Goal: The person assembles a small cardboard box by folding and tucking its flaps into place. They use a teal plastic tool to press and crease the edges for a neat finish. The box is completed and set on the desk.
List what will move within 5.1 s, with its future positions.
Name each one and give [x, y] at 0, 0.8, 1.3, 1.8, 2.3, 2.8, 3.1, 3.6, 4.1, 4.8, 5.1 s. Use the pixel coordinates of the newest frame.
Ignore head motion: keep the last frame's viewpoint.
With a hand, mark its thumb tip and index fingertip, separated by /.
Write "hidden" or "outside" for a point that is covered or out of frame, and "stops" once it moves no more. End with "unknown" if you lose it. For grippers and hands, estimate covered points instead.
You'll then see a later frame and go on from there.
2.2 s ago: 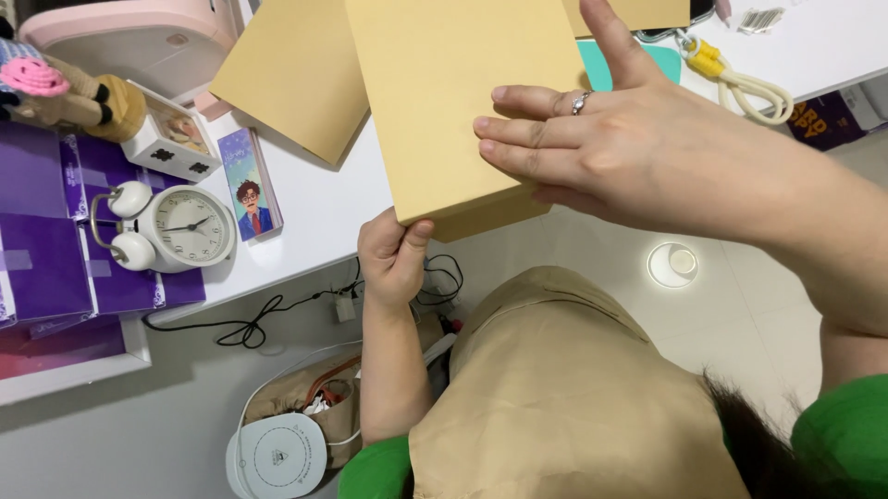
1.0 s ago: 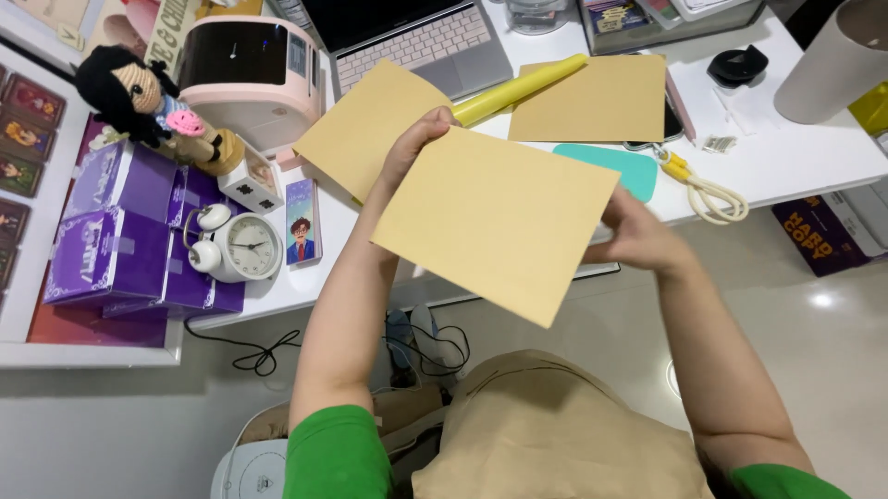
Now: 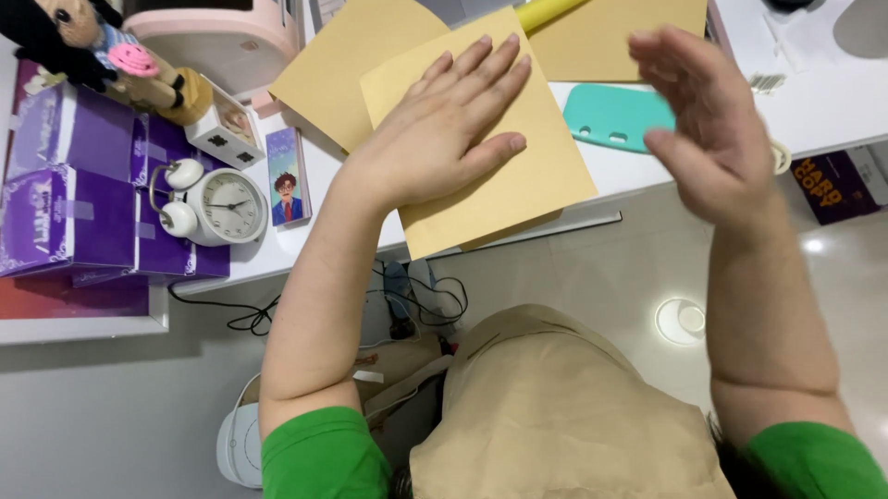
tan cardboard box: [479, 139] [474, 161] [477, 148] [477, 146] [468, 133] stops
left hand: [520, 137]/[527, 55] [462, 88]/[448, 102] [475, 138]/[480, 76] [503, 197]/[482, 75] [502, 204]/[483, 101] [466, 202]/[478, 142] [463, 205]/[474, 148] [457, 204]/[462, 178] [452, 204]/[459, 184] [486, 254]/[388, 160] [500, 230]/[456, 169]
right hand: [637, 140]/[636, 65] [495, 196]/[480, 137] [496, 166]/[475, 123] [525, 192]/[487, 114] [521, 192]/[494, 128] [551, 184]/[505, 150] [559, 178]/[505, 151] [548, 179]/[507, 151] [585, 167]/[514, 165] [516, 215]/[476, 153] [445, 217]/[442, 176]

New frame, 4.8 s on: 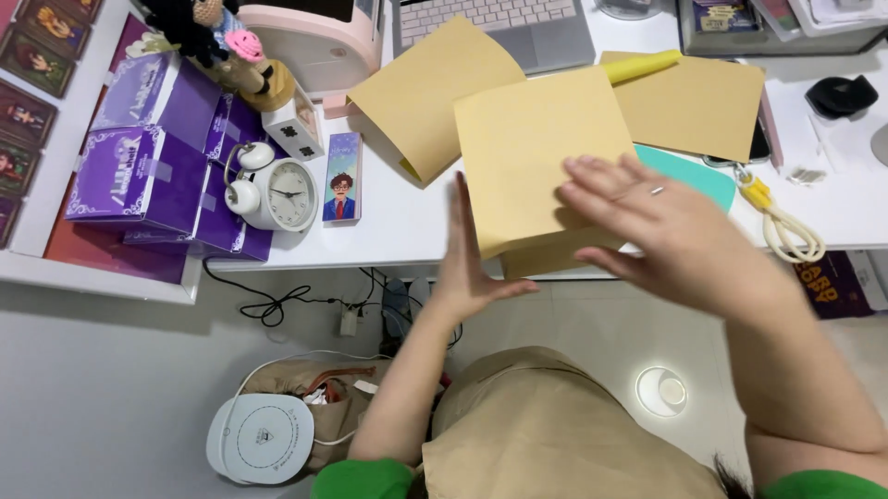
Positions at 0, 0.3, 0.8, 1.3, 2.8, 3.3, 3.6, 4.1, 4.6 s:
tan cardboard box: [548, 169] [549, 168] [545, 170] [574, 165] [564, 160] [599, 196] [604, 187] [603, 193] [574, 179]
left hand: [538, 284]/[460, 180] [553, 264]/[522, 200] [443, 261]/[421, 143] [519, 219]/[467, 176] [539, 235]/[492, 178] [483, 258]/[482, 186] [487, 253]/[481, 194] [524, 274]/[499, 215] [532, 275]/[510, 227]
right hand: [584, 252]/[565, 189] [517, 241]/[523, 204] [661, 267]/[592, 191] [601, 236]/[680, 169] [585, 240]/[631, 187] [662, 239]/[707, 186] [662, 251]/[710, 175] [679, 214]/[709, 151] [625, 216]/[637, 163]

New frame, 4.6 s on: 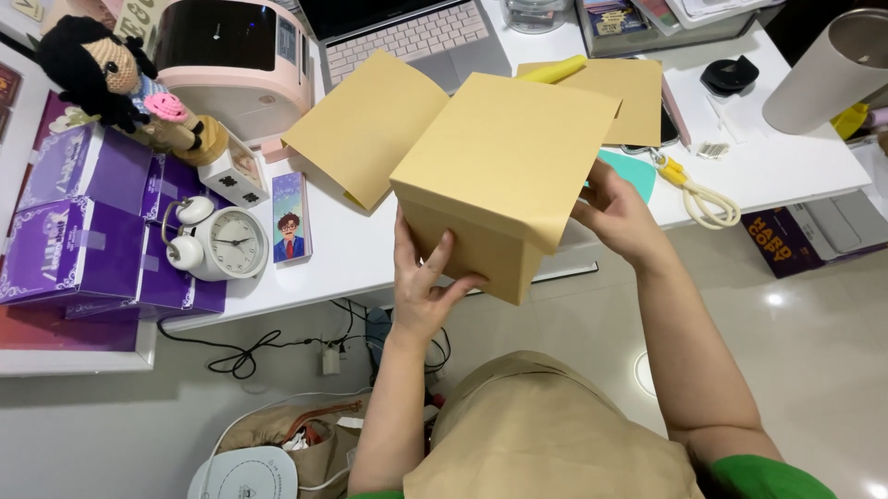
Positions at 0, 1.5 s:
tan cardboard box: [502, 180] [437, 158]
left hand: [481, 277]/[447, 234] [468, 273]/[373, 207]
right hand: [557, 207]/[558, 157] [546, 227]/[548, 174]

